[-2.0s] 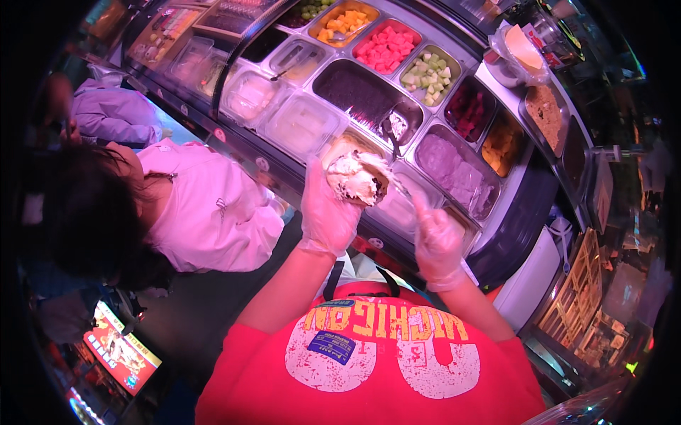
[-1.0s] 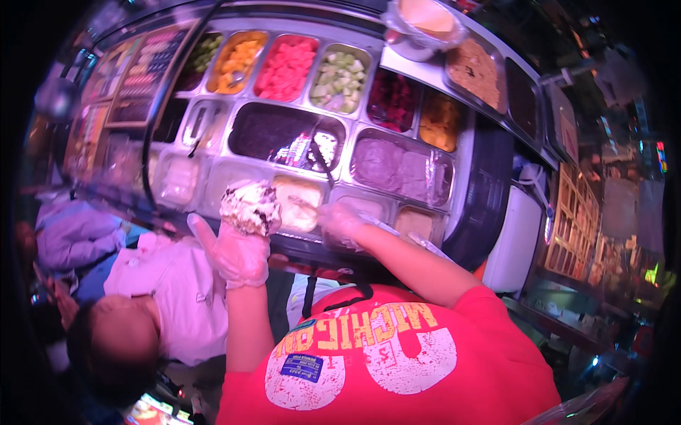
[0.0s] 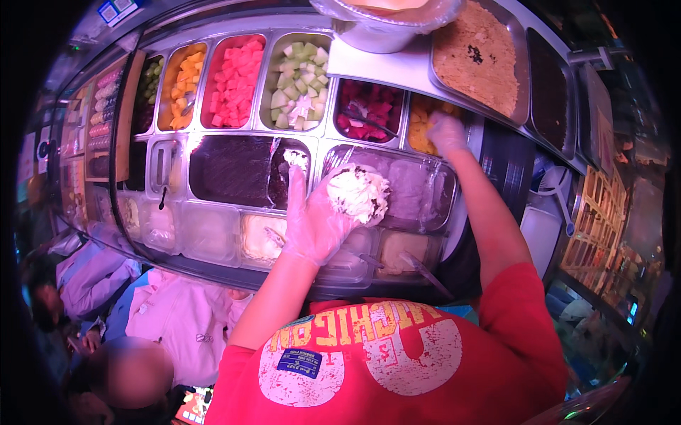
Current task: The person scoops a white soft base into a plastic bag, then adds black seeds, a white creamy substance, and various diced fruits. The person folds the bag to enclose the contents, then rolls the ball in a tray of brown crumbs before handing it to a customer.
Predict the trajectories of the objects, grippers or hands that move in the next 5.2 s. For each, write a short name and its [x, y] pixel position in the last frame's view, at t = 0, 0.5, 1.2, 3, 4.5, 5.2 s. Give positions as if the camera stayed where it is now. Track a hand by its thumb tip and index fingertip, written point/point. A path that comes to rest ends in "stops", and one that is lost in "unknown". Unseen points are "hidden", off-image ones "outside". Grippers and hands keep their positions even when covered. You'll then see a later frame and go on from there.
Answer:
white dough wrapper with cream filling: [356, 194] [331, 198] [308, 212] [306, 208] [317, 196] [325, 173]
orange peach slice: hidden [335, 200] [299, 212] [318, 221] [313, 207] [327, 180]
long orange peach slice: hidden hidden hidden [307, 190] [317, 184] [331, 157]
left hand: [294, 167]/[356, 165] [325, 187]/[323, 172] [310, 210]/[304, 191] [316, 200]/[307, 184] [285, 179]/[306, 170] [307, 157]/[319, 141]
right hand: [427, 128]/[428, 123] [359, 172]/[362, 169] [414, 114]/[419, 108] [327, 214]/[334, 209] [372, 127]/[378, 132] [379, 178]/[379, 165]

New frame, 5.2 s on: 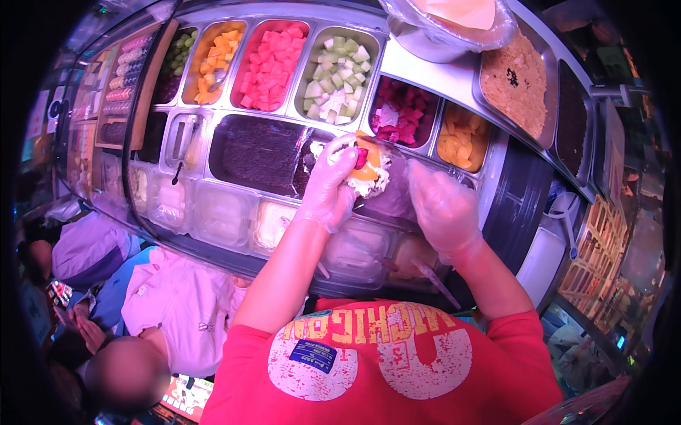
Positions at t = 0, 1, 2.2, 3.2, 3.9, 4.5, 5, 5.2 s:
white dough wrapper with cream filling: [362, 167] [276, 170] [264, 145] [383, 219] [391, 214] [407, 220] [421, 241] [434, 241]
orange peach slice: [363, 174] [273, 181] hidden [373, 223] hidden hidden hidden hidden
long orange peach slice: [370, 152] [280, 156] hidden [388, 200] [396, 197] [413, 204] [426, 224] [441, 224]
magenta dragon fruit piece: [361, 157] [268, 168] hidden [365, 211] [373, 203] [392, 210] [408, 232] [424, 232]
pale green melon piece: hidden hidden hidden [378, 222] [380, 219] [397, 224] [412, 246] [427, 247]
loose clear plastic glove: hidden hidden hidden hidden hidden [607, 157] [582, 148] [582, 148]
white long-handled plastic scoop: [566, 218] [566, 218] [566, 218] [566, 218] [566, 218] [566, 218] [560, 207] [559, 197]
left hand: [349, 148]/[358, 135] [242, 158]/[266, 147] [246, 133]/[273, 122] [354, 195]/[381, 182] [365, 187]/[390, 180] [385, 193]/[410, 188] [403, 218]/[424, 209] [424, 217]/[440, 208]
right hand: [417, 180]/[418, 167] [335, 98]/[341, 91] [259, 158]/[256, 132] [550, 195]/[549, 194] [531, 153]/[540, 148] [618, 174]/[613, 160] [542, 211]/[539, 210] [541, 203]/[538, 187]

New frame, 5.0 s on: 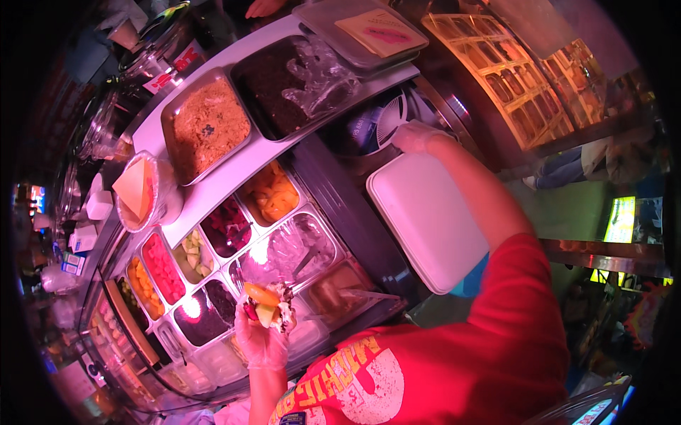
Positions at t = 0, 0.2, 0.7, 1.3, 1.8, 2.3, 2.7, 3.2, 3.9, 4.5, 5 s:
white dough wrapper with cream filling: [270, 306] [277, 298] [292, 281] [287, 278] [283, 290] [273, 319] [221, 351] [201, 354] [182, 325] [178, 331] [182, 330]
orange peach slice: hidden hidden hidden hidden hidden hidden [222, 360] [204, 364] [184, 334] [180, 340] [183, 335]
long orange peach slice: [262, 294] [268, 285] [285, 268] [283, 266] [277, 277] [265, 306] [212, 342] [193, 348] [175, 318] [172, 325] [176, 320]
magenta dragon fruit piece: [251, 311] [257, 303] [272, 283] [269, 283] [264, 294] [258, 325] [215, 354] [198, 358] [179, 328] [176, 335] [178, 329]
pale green melon piece: [266, 314] [273, 307] [286, 289] [284, 287] [280, 298] [274, 324] [224, 353] [203, 356] [183, 326] [180, 333] [183, 328]
white long-handled plastic scoop: [402, 117] [393, 112] [396, 88] [397, 99] [410, 105] [410, 105] hidden hidden hidden hidden hidden
left hand: [232, 311]/[252, 288] [238, 300]/[260, 277] [253, 277]/[278, 256] [250, 278]/[273, 259] [245, 289]/[265, 269] [240, 321]/[257, 299] [204, 354]/[204, 334] [189, 360]/[189, 345] [172, 330]/[172, 315] [170, 340]/[170, 323] [166, 335]/[171, 319]
right hand: [392, 143]/[394, 143] [388, 136]/[373, 131] [382, 103]/[376, 105] [358, 93]/[363, 97] [392, 149]/[400, 145] [380, 35]/[374, 27] [189, 207]/[165, 196] [190, 286]/[192, 282] [205, 250]/[206, 248] [184, 273]/[185, 270] [155, 325]/[152, 319]

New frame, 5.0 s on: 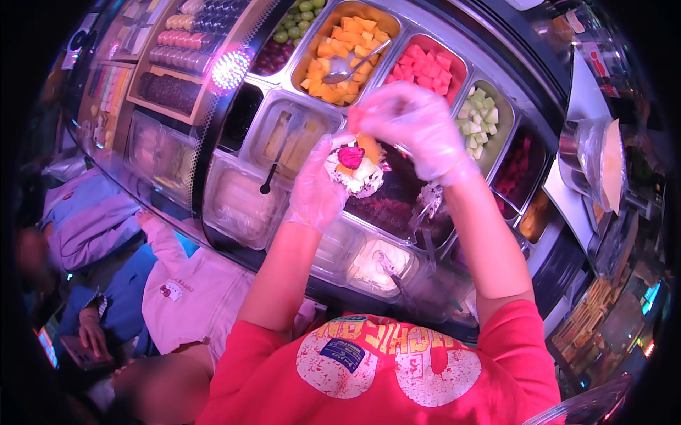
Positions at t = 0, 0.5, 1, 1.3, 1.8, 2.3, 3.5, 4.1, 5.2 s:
white dough wrapper with cream filling: [356, 167] [349, 163] [354, 151] [348, 151] [335, 161] [320, 161] [294, 167] [301, 155] [313, 145]
long orange peach slice: [369, 149] [356, 143] [359, 130] [352, 130] [329, 126] [317, 134] [292, 138] [299, 126] [308, 116]
magenta dragon fruit piece: [350, 157] [341, 154] [348, 141] [339, 142] [322, 150] [305, 158] [284, 160] [293, 150] [299, 139]
pale green melon piece: [366, 170] [357, 169] [361, 156] [354, 157] [337, 172] [321, 179] [300, 181] [310, 169] [315, 163]
red watermelon cube: [356, 119] [332, 161] [340, 150] [330, 154] [315, 165] [300, 173] [283, 179] [290, 166] [295, 155]
red watermelon cube: hidden hidden hidden [380, 120] [338, 144] [324, 154] [299, 156] [309, 144] [316, 129]
left hand: [318, 136]/[348, 128] [312, 137]/[343, 130] [328, 128]/[346, 117] [317, 129]/[337, 115] [303, 135]/[330, 127] [284, 148]/[315, 132] [265, 154]/[296, 138] [270, 147]/[292, 130] [277, 135]/[304, 113]
right hand: [362, 123]/[364, 108] [403, 92]/[401, 93] [430, 81]/[430, 79] [388, 124]/[386, 108] [336, 121]/[334, 113] [334, 69]/[343, 66] [324, 72]/[327, 65] [333, 67]/[329, 53] [324, 68]/[328, 63]

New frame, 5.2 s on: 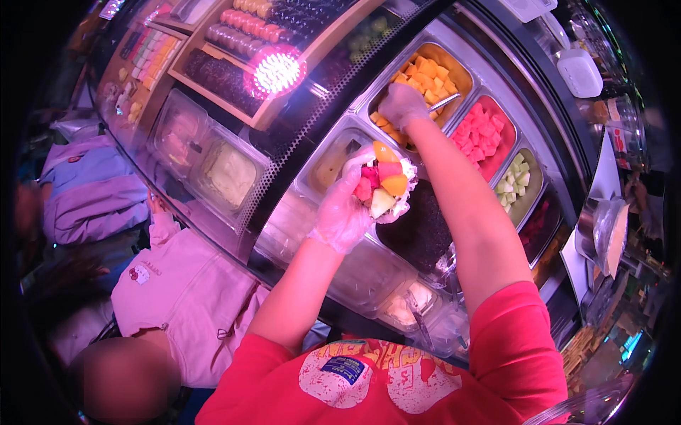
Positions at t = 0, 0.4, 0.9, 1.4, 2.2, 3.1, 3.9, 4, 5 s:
white dough wrapper with cream filling: [383, 185] [391, 212] [398, 257] [386, 205] [378, 180] [383, 249] [412, 297] [413, 297] [433, 289]
long orange peach slice: [384, 154] [398, 181] [397, 177] [395, 174] [391, 154] hidden [427, 270] [427, 270] [449, 265]
magenta dragon fruit piece: [370, 175] [386, 203] [380, 197] [374, 192] [370, 169] [383, 229] [407, 280] [407, 280] [433, 272]
pale green melon piece: [382, 203] [388, 229] [385, 229] [381, 229] [374, 203] [385, 267] [396, 312] [397, 312] [416, 304]
red watermelon cube: [363, 190] [374, 219] hidden hidden hidden [363, 264] [380, 307] [380, 307] [403, 301]
red watermelon cube: [389, 170] [403, 201] [401, 197] [398, 194] [395, 172] hidden [425, 288] [425, 288] [447, 282]
orange mango chunk: [395, 185] [406, 219] [403, 218] [401, 216] [397, 195] hidden [420, 307] [420, 307] [438, 300]
yellow mango cube: hidden [416, 177] [417, 288] [378, 207] [381, 185] hidden [408, 295] [409, 295] [429, 287]
green grape: hidden hidden hidden hidden [406, 92] [369, 249] [387, 296] [387, 296] [411, 286]
left hand: [352, 166]/[376, 149] [373, 198]/[390, 172] [373, 235]/[398, 219] [358, 198]/[379, 169] [368, 179]/[375, 147] [337, 224]/[390, 207] [386, 292]/[411, 242] [387, 292]/[412, 242] [407, 277]/[437, 240]
right hand: [386, 101]/[387, 96] [423, 198]/[417, 166] [413, 310]/[412, 265] [395, 84]/[392, 78] [398, 105]/[400, 90] [411, 268]/[404, 243] [441, 278]/[423, 269] [439, 278]/[422, 269] [473, 265]/[465, 262]

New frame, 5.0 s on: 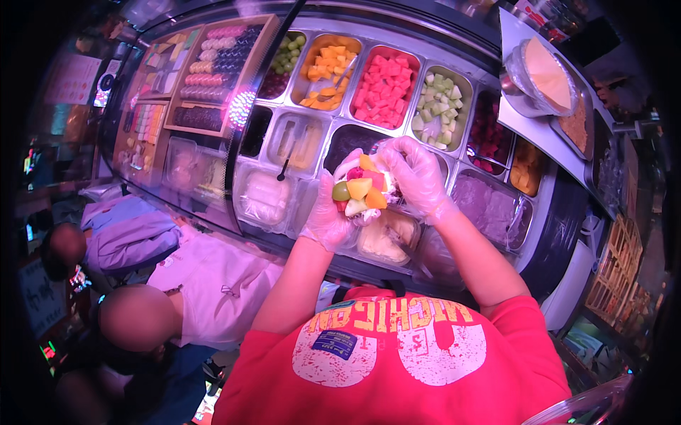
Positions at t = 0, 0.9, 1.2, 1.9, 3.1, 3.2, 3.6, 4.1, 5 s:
white dough wrapper with cream filling: [363, 188] [375, 180] [376, 187] [385, 194] [407, 175] [410, 171] [409, 167] [406, 165] [382, 169]
long orange peach slice: [367, 164] [379, 156] [378, 164] [392, 171] [404, 160] [405, 155] [402, 147] [398, 137] [378, 143]
magenta dragon fruit piece: [355, 174] [366, 167] [366, 172] [376, 180] [389, 170] [392, 164] hidden hidden hidden
pale green melon piece: [355, 207] [369, 200] [370, 204] [375, 213] [390, 201] [393, 196] [406, 180] hidden hidden
red watermelon cube: [342, 206] [354, 199] hidden hidden [373, 197] [376, 193] [387, 178] hidden hidden
red watermelon cube: [375, 180] [386, 170] [385, 176] hidden [408, 175] [412, 170] hidden hidden hidden
orange mango chunk: [376, 199] [389, 190] [388, 194] [394, 204] [409, 196] [413, 192] hidden hidden hidden
yellow mango cube: [360, 188] [372, 180] [370, 186] [379, 193] [396, 185] [401, 179] [413, 163] hidden hidden
green grape: [342, 191] [355, 185] [355, 191] [362, 197] [379, 186] [382, 180] [396, 166] [392, 169] [364, 171]
left hand: [318, 173]/[358, 154] [332, 164]/[368, 149] [335, 172]/[368, 156] [344, 171]/[380, 163] [372, 161]/[394, 152] [378, 156]/[397, 147] [395, 142]/[411, 140] [355, 145]/[401, 134] [374, 194]/[377, 139]
right hand: [384, 154]/[380, 157] [409, 173]/[403, 163] [396, 171]/[397, 159] [410, 166]/[408, 173] [445, 130]/[435, 122] [448, 122]/[438, 114] [425, 181]/[407, 135] [384, 231]/[366, 194] [409, 228]/[399, 209]

